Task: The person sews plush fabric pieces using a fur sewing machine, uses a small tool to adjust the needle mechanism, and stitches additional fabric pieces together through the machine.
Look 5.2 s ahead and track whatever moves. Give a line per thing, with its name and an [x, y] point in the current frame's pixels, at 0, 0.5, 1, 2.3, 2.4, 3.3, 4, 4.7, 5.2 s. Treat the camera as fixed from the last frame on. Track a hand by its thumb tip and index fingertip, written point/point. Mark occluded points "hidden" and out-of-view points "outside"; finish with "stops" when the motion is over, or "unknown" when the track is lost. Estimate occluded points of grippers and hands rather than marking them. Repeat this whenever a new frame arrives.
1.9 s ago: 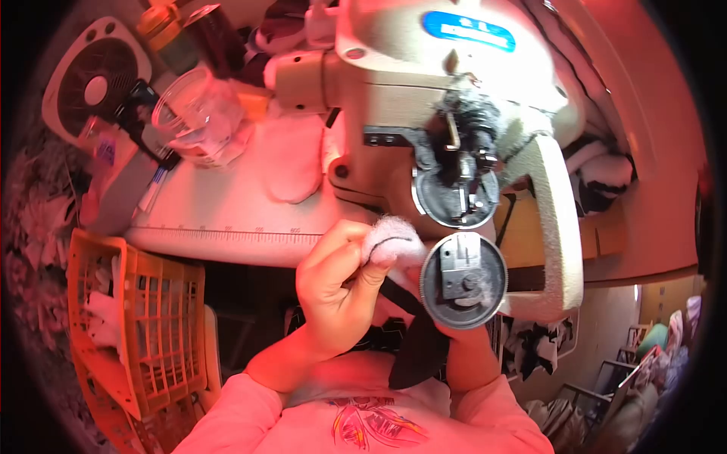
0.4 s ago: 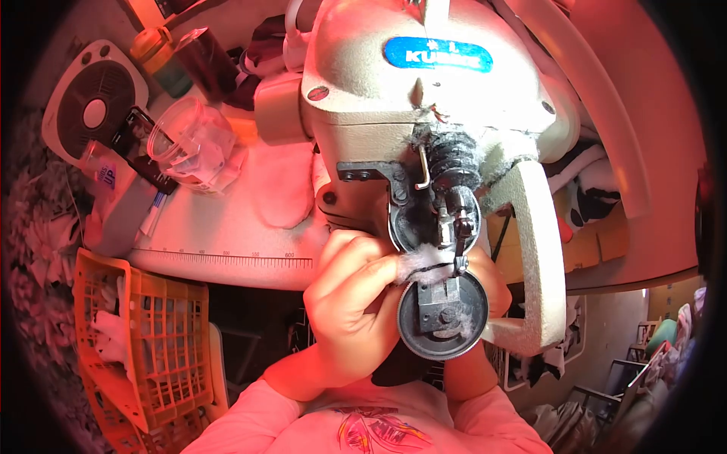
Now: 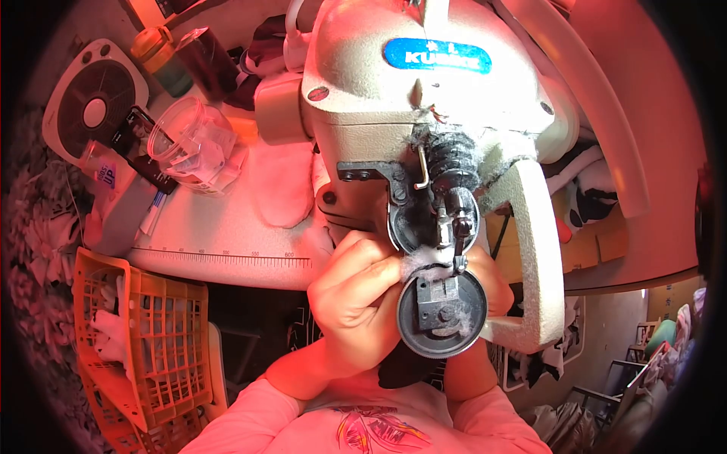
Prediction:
white and black plush fabric piece: [418, 272] [413, 275] [416, 272] [413, 272] [414, 272] [410, 271] [409, 271] [391, 317] [391, 317]
red-handled screwdriver: hidden hidden hidden hidden hidden hidden hidden [526, 226] [549, 228]
left hand: [404, 274]/[417, 259] [408, 277]/[403, 259] [410, 274]/[419, 255] [408, 268]/[410, 252] [407, 269]/[413, 252] [397, 269]/[395, 256] [398, 272]/[398, 264] [380, 261]/[366, 248] [411, 262]/[405, 236]
right hand: [438, 274]/[441, 259] [429, 280]/[437, 266] [436, 278]/[442, 267] [438, 270]/[442, 259] [435, 275]/[438, 260] [431, 295]/[407, 247] [378, 323]/[381, 299] [535, 253]/[536, 228] [559, 248]/[565, 228]

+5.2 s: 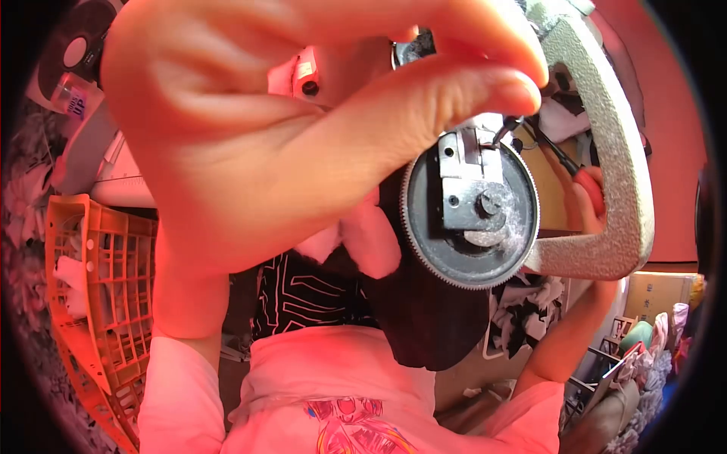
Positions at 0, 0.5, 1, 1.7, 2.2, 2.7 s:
red-handled screwdriver: [570, 167] [593, 186] [580, 179] [581, 184] stops
left hand: [445, 82]/[435, 31] [469, 104]/[477, 56] [493, 107]/[507, 66] [515, 128]/[533, 87] [503, 131]/[518, 82] [502, 128]/[519, 86]
right hand: [582, 190]/[587, 170] [661, 288]/[649, 252] [663, 283]/[643, 242] [661, 288]/[647, 251] [656, 295]/[651, 257] [657, 300]/[653, 254]

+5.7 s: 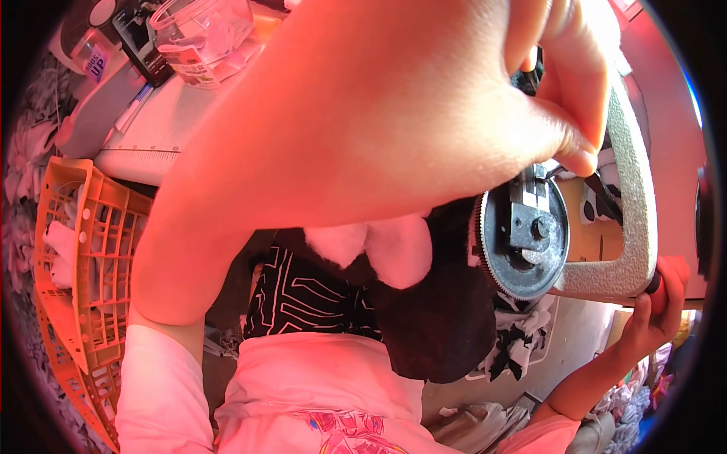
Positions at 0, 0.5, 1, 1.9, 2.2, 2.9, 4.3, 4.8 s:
white and black plush fabric piece: [411, 272] [411, 272] [411, 272] [411, 272] [411, 272] [452, 304] [436, 301] [405, 290]
red-handled screwdriver: [617, 213] [618, 215] [646, 263] [644, 240] [639, 251] hidden hidden hidden
right hand: [639, 294]/[659, 261] [643, 296]/[659, 262] [642, 323]/[666, 259] [656, 289]/[652, 263] [642, 286]/[636, 266] [567, 225]/[578, 202] [466, 230]/[483, 200] [416, 252]/[441, 218]

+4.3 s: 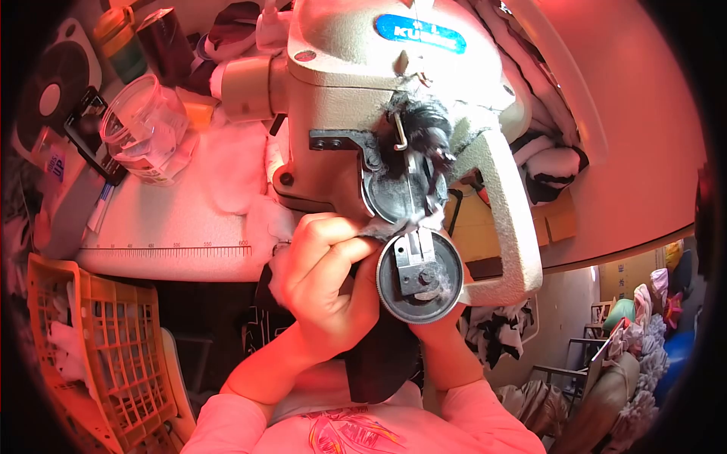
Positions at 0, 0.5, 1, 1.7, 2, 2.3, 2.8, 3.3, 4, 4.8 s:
white and black plush fabric piece: [381, 329] [356, 326] [340, 334] [301, 302] [300, 296] [327, 304] [337, 301] [320, 291] [295, 302] [267, 318]
left hand: [373, 248]/[372, 244] [367, 243]/[358, 242] [371, 235]/[364, 238] [306, 269]/[303, 258] [308, 265]/[298, 251] [343, 255]/[335, 243] [334, 273]/[325, 254] [284, 258]/[270, 224] [253, 227]/[251, 191] [213, 284]/[232, 283]
right hand: [385, 277]/[395, 250] [358, 297]/[369, 269] [357, 305]/[358, 282] [300, 330]/[298, 282] [289, 340]/[303, 266] [315, 316]/[315, 275] [360, 331]/[370, 299] [372, 392]/[348, 375] [312, 324]/[314, 278] [228, 316]/[241, 304]

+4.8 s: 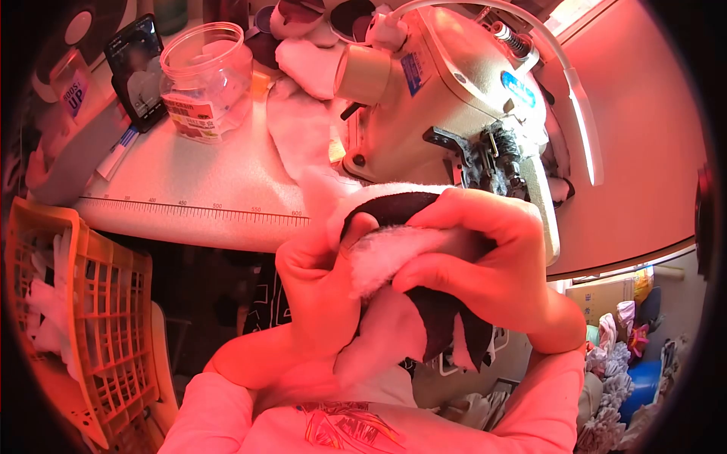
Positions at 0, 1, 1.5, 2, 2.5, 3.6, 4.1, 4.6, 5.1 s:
white and black plush fabric piece: [392, 267] [401, 267] [408, 258] [394, 258] [409, 257] [437, 249] [448, 244] [454, 232] [456, 238]
left hand: [359, 230]/[379, 230] [394, 236]/[390, 236] [367, 254]/[364, 237] [270, 234]/[271, 158] [399, 263]/[392, 157] [437, 225]/[443, 209] [444, 228]/[455, 203] [436, 219]/[445, 205] [461, 218]/[474, 203]
right hand: [403, 251]/[413, 241] [407, 243]/[419, 240] [437, 234]/[436, 189] [432, 237]/[433, 223] [431, 228]/[429, 214] [484, 217]/[488, 208] [483, 216]/[489, 193] [515, 216]/[522, 202] [412, 296]/[397, 277]

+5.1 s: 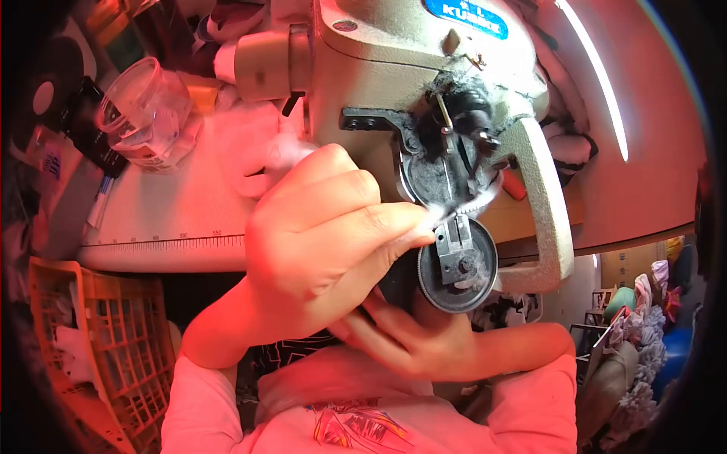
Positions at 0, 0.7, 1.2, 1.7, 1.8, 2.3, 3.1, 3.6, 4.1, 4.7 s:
white and black plush fabric piece: [415, 255] [419, 234] [388, 245] [370, 234] [373, 234] [369, 234] [429, 223] [436, 225] [427, 224] [400, 232]
left hand: [409, 234]/[420, 214] [410, 240]/[396, 204] [384, 257]/[387, 226] [369, 220]/[373, 202] [368, 219]/[375, 209] [370, 222]/[376, 195] [427, 232]/[420, 218] [425, 232]/[428, 216] [418, 238]/[413, 220] [402, 224]/[412, 212]
right hand: [374, 324]/[348, 306] [520, 265]/[539, 239] [392, 262]/[345, 217] [407, 228]/[404, 209] [411, 225]/[403, 211] [415, 214]/[414, 209] [549, 339]/[562, 304] [513, 239]/[522, 213] [415, 276]/[430, 223] unknown

